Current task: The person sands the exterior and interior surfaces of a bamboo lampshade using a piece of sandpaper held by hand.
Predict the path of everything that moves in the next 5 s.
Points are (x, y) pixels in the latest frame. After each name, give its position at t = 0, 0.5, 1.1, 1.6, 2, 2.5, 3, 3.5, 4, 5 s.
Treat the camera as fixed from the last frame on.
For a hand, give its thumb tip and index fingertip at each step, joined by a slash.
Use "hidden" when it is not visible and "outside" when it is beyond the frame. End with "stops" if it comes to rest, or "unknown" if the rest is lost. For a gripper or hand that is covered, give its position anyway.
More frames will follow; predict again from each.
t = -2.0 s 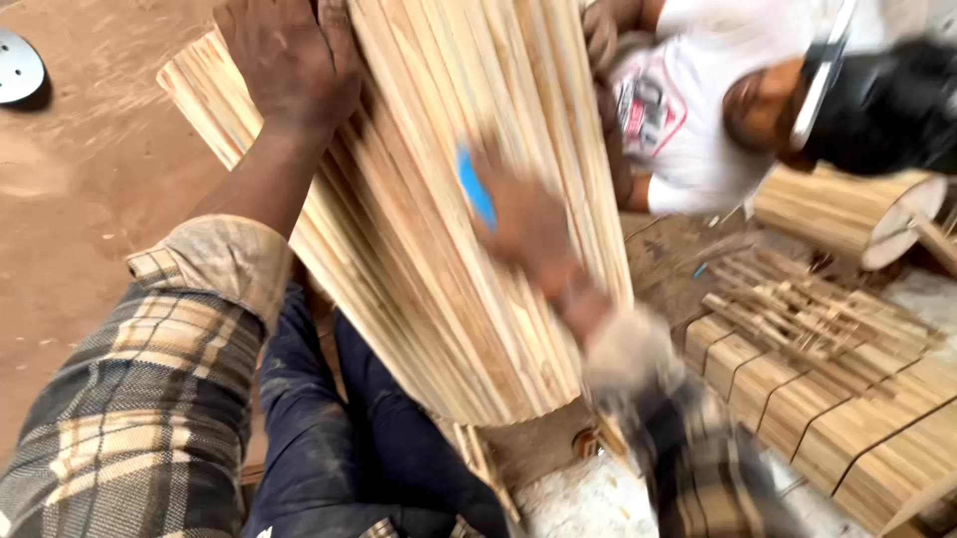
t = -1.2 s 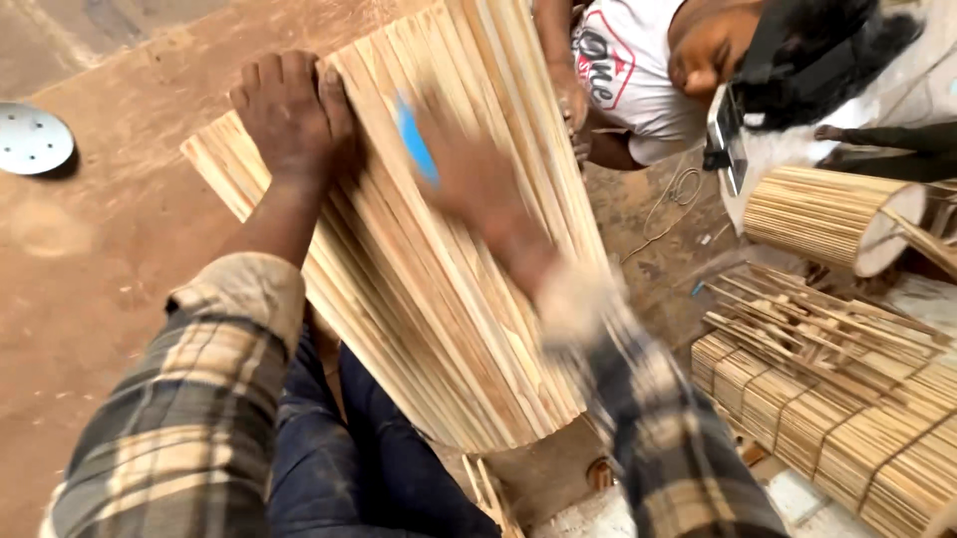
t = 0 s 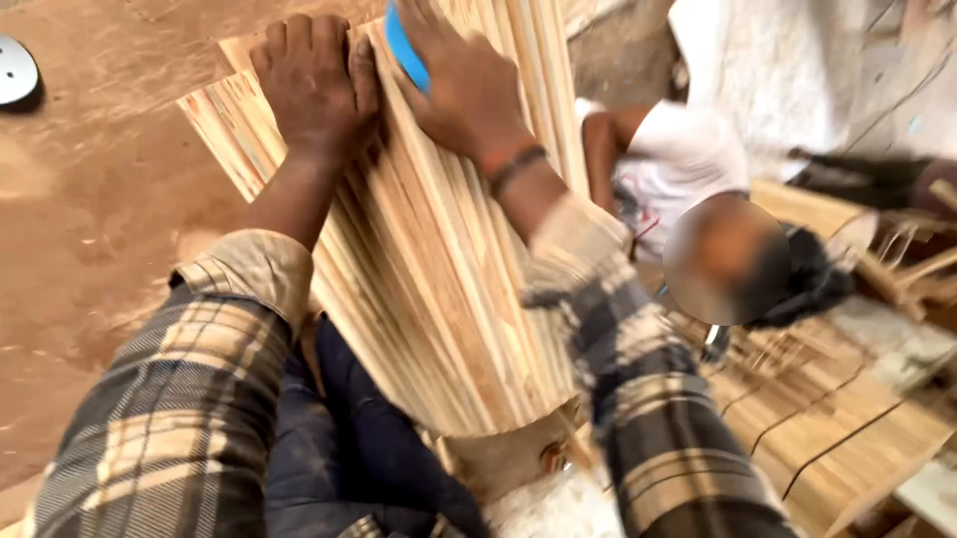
blue sanding pad: (407, 49) (398, 72) (453, 167) (447, 186) (450, 205) (445, 217) (454, 224) (491, 193) (428, 61) (417, 49)
left hand: (358, 52)/(340, 44) (354, 55)/(334, 46) (354, 60)/(335, 46) (350, 56)/(332, 47) stops
right hand: (408, 88)/(410, 20) (403, 105)/(406, 26) (442, 170)/(447, 105) (429, 187)/(445, 125) (432, 202)/(443, 135) (435, 215)/(438, 147) (440, 225)/(444, 162) (473, 209)/(487, 150) (426, 101)/(433, 37) (414, 90)/(425, 26)

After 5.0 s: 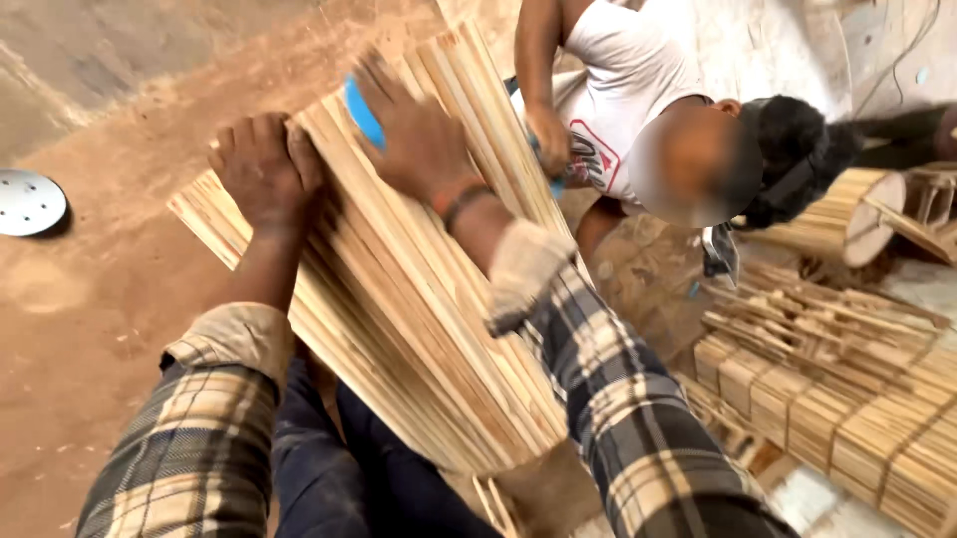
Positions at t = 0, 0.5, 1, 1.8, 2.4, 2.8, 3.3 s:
blue sanding pad: (363, 112) (378, 105) (383, 113) (419, 122) (384, 83) (375, 96) (375, 111)
right hand: (366, 148)/(368, 91) (381, 136)/(386, 77) (384, 144)/(384, 90) (416, 142)/(420, 95) (393, 113)/(394, 57) (383, 136)/(384, 84) (380, 144)/(380, 98)

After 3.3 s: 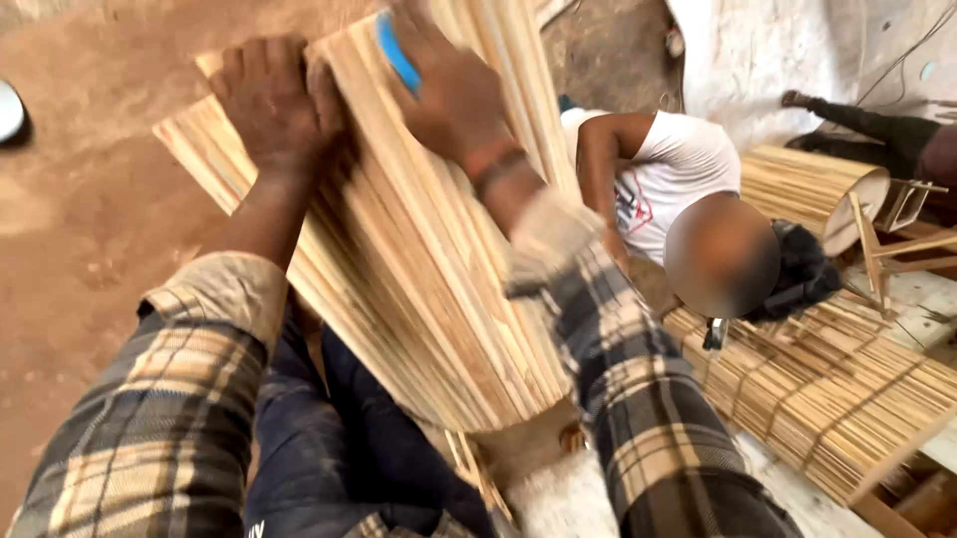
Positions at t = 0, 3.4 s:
blue sanding pad: (398, 54) (492, 343)
right hand: (400, 93)/(404, 39) (474, 352)/(492, 299)

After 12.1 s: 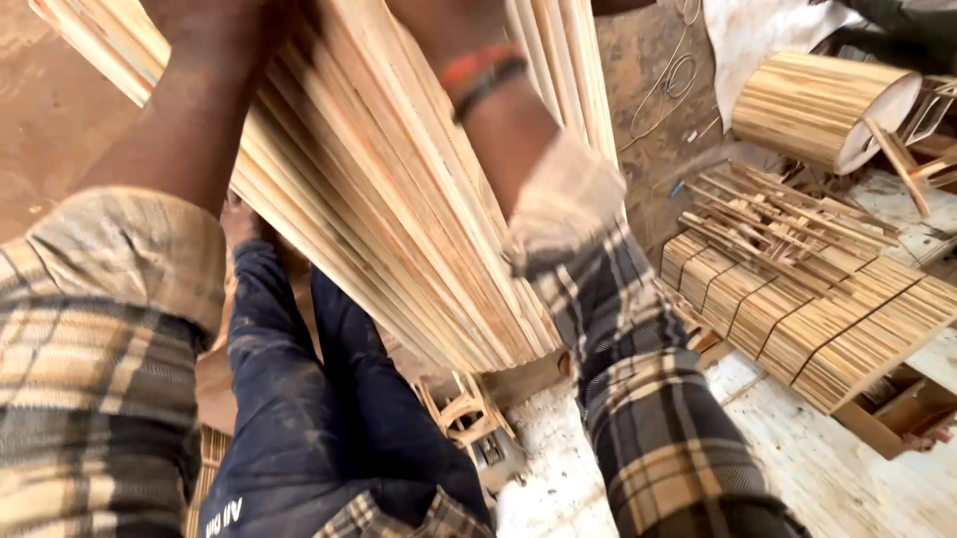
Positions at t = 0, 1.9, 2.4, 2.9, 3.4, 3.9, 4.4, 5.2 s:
blue sanding pad: hidden outside outside (435, 26) (468, 139) (469, 157) outside outside
right hand: (431, 19)/(457, 32) outside outside (430, 43)/(469, 20) (461, 144)/(470, 143) (457, 156)/(469, 142) outside outside

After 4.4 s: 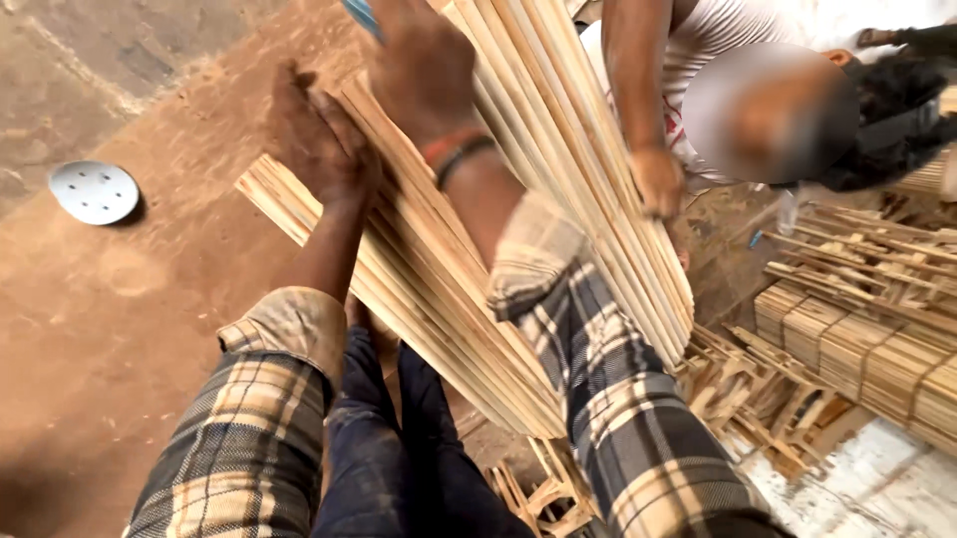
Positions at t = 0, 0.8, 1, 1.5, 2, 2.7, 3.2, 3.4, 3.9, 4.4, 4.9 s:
blue sanding pad: (360, 15) (403, 125) (372, 56) (399, 68) (423, 110) (385, 47) (439, 122) (504, 235) (595, 394) (616, 465) (579, 417)
left hand: (324, 90)/(289, 57) (336, 90)/(320, 62) (335, 82)/(326, 65) (345, 86)/(326, 65) (350, 95)/(330, 68) (343, 84)/(313, 52) (349, 93)/(322, 54) (337, 80)/(319, 54) unknown
right hand: (380, 49)/(384, 26) (400, 125)/(409, 112) (384, 83)/(396, 66) (413, 95)/(420, 91) (431, 120)/(433, 116) (385, 69)/(401, 56) (433, 140)/(443, 124) (391, 56)/(390, 47) (599, 404)/(602, 392) (608, 466)/(617, 460) (565, 455)/(586, 431)

